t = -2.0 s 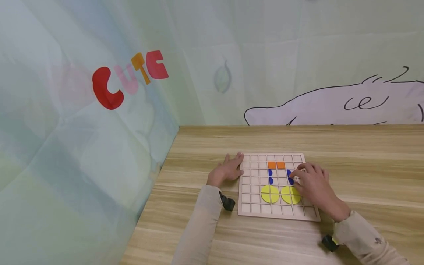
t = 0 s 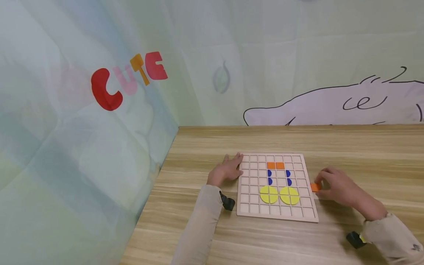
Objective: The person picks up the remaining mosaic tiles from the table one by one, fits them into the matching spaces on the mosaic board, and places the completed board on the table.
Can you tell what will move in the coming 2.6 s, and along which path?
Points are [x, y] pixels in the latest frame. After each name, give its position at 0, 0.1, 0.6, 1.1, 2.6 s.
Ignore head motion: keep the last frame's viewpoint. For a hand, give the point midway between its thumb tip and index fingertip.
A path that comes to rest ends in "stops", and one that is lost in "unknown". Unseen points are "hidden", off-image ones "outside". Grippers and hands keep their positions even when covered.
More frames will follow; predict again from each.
orange square tile: [316, 187] [316, 187] [316, 189] [311, 180] [290, 166]
right hand: [306, 189] [306, 189] [308, 191] [303, 182] [282, 166]

